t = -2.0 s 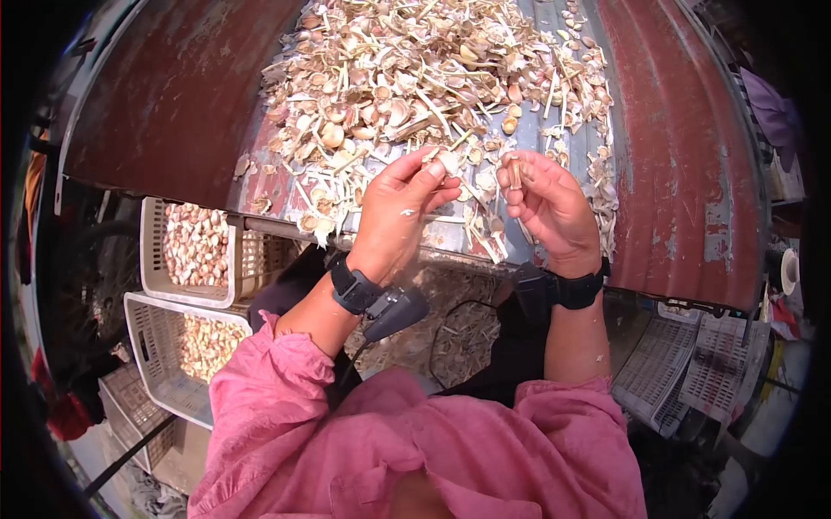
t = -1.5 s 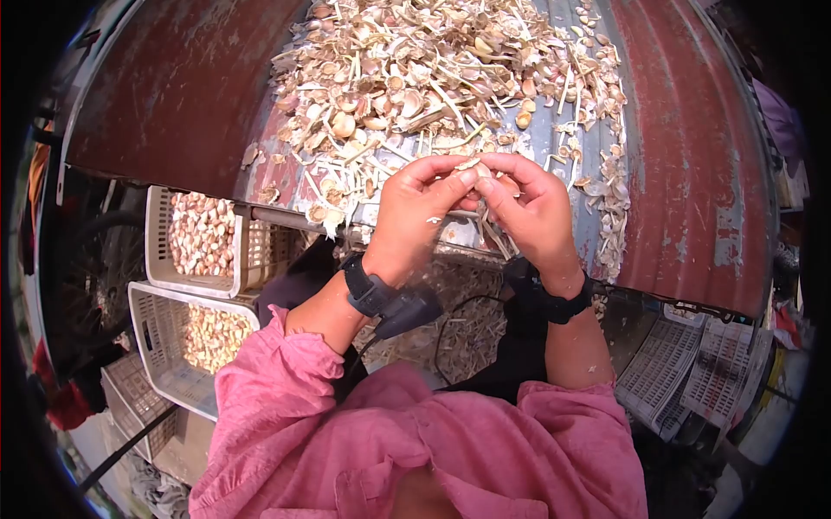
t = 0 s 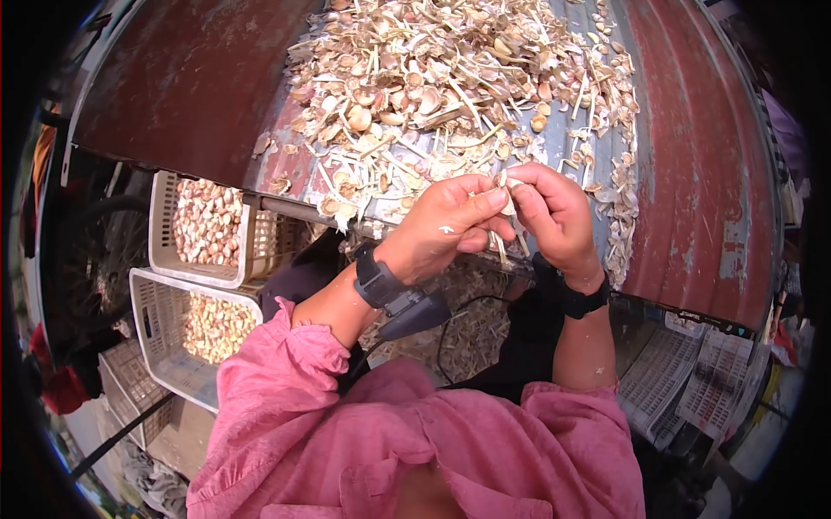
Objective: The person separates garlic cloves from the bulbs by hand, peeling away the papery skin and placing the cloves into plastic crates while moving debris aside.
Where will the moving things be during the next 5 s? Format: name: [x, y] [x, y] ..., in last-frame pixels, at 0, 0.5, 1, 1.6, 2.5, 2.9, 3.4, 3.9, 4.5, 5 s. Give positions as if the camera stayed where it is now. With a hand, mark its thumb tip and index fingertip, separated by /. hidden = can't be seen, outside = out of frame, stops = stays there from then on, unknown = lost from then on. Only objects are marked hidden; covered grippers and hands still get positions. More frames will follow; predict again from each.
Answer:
pale garlic clove: [508, 189] [501, 185] [502, 170] [519, 202] hidden hidden hidden hidden hidden hidden
yellowish garlic clove: [538, 123] [538, 123] [538, 123] [538, 123] [518, 131] [505, 177] [507, 182] [506, 173] [503, 189] [478, 194]
left hand: [502, 193]/[507, 200] [499, 195]/[501, 164] [482, 166]/[499, 170] [507, 195]/[521, 202] [468, 149]/[481, 148] [501, 179]/[501, 171] [504, 182]/[501, 173] [478, 166]/[487, 166] [492, 178]/[502, 189] [476, 161]/[495, 163]
right hand: [518, 188]/[511, 176] [557, 160]/[535, 144] [515, 164]/[512, 153] [527, 194]/[524, 193] [523, 140]/[513, 123] [516, 184]/[498, 164] [521, 170]/[509, 177] [521, 170]/[508, 172] [514, 198]/[506, 177] [521, 162]/[512, 140]

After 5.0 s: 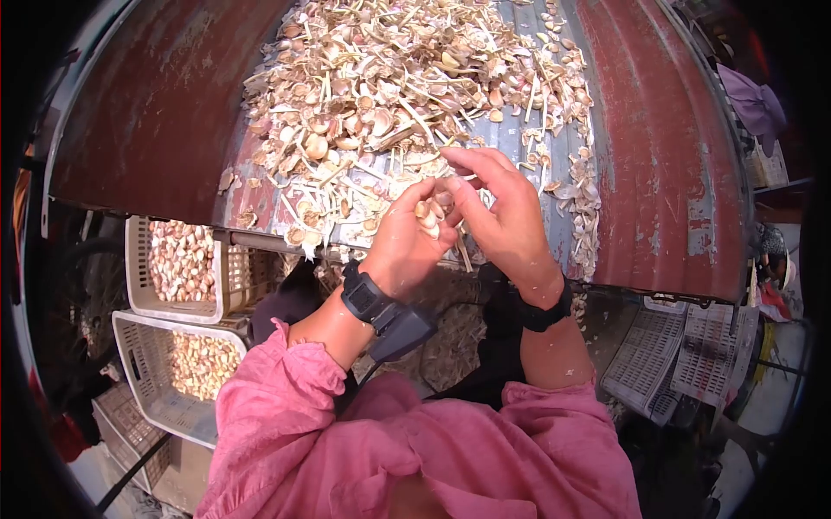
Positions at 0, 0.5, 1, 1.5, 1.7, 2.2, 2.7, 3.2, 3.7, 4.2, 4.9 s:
yellowish garlic clove: [495, 115] [490, 125] [587, 399] [507, 276] [481, 240] [412, 231] [437, 249] hidden hidden hidden hidden
pinkish garlic clove: [496, 99] [496, 99] [496, 99] [496, 99] [496, 99] [485, 120] [486, 189] [471, 203] [436, 217] [418, 211] [432, 214]
left hand: [430, 177]/[449, 177] [425, 184]/[432, 178] [434, 192]/[447, 184] [448, 204]/[460, 199] [438, 187]/[469, 194] [414, 176]/[427, 188] [451, 194]/[469, 194] [458, 195]/[472, 200] [440, 188]/[458, 190] [419, 181]/[432, 185] [434, 185]/[446, 189]
right hand: [471, 175]/[460, 154] [492, 132]/[488, 121] [588, 390]/[587, 378] [588, 490]/[593, 486] [491, 256]/[488, 225] [488, 125]/[489, 119] [484, 195]/[489, 183] [481, 197]/[471, 192] [527, 127]/[524, 119] [551, 156]/[553, 141] [515, 148]/[514, 137]

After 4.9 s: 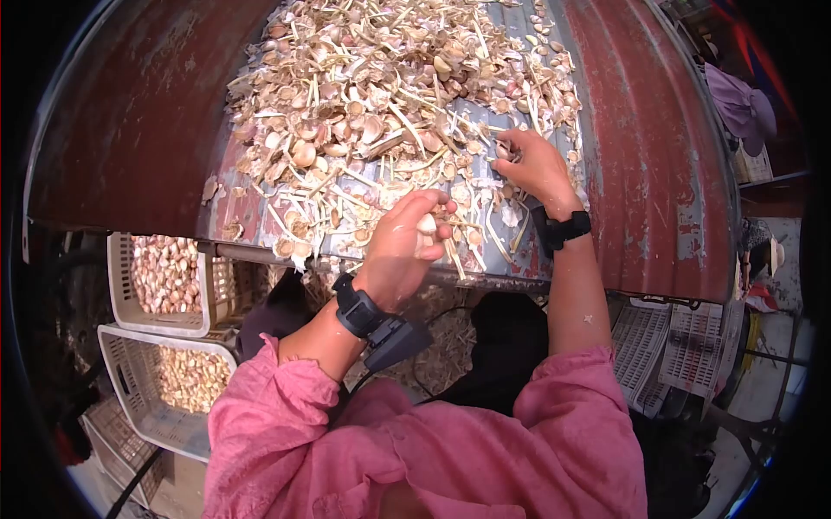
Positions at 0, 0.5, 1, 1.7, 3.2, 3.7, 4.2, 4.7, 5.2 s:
pinkish garlic clove: [427, 224] [438, 236] [451, 238] [443, 232] hidden hidden hidden hidden hidden
small papery garlic clove: [504, 152] [463, 204] [459, 203] [448, 213] hidden hidden hidden hidden hidden
garlic clove with dry stem: hidden hidden hidden hidden hidden [546, 103] [497, 185] [495, 236] [489, 227]
left hand: [429, 194]/[441, 199] [447, 201]/[467, 204] [454, 201]/[466, 198] [435, 194]/[450, 202] [311, 259]/[353, 256] [433, 201]/[443, 202] [462, 199]/[470, 198] [496, 244]/[490, 237] [493, 235]/[495, 229]
right hand: [506, 154]/[505, 142] [470, 212]/[468, 190] [475, 190]/[467, 212] [552, 178]/[553, 165] [453, 263]/[441, 233] [550, 110]/[548, 98] [492, 200]/[496, 174] [500, 252]/[498, 225] [543, 204]/[534, 204]

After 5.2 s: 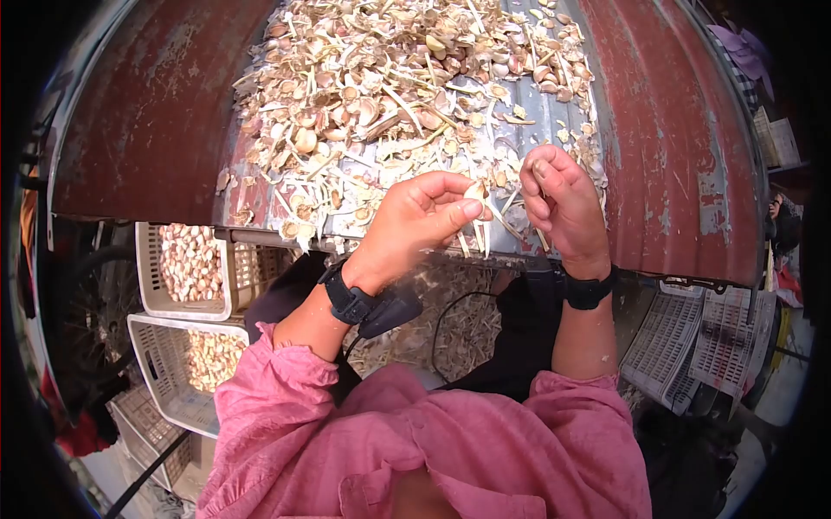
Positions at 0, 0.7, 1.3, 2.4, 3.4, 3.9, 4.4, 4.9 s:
garlic clove with dry stem: [475, 196] [471, 196] hidden hidden [440, 196] [431, 191] [422, 186] [413, 180]
left hand: [478, 204]/[484, 198] [473, 198]/[485, 188] [433, 177]/[443, 174] [458, 183]/[468, 180] [431, 170]/[447, 171] [426, 173]/[455, 171] [425, 168]/[433, 164] [407, 158]/[420, 160]
right hand: [537, 171]/[527, 171] [546, 163]/[532, 122] [566, 93]/[556, 75] [599, 497]/[592, 485] [514, 157]/[514, 153] [453, 195]/[447, 187] [555, 99]/[557, 99] [568, 125]/[565, 129]

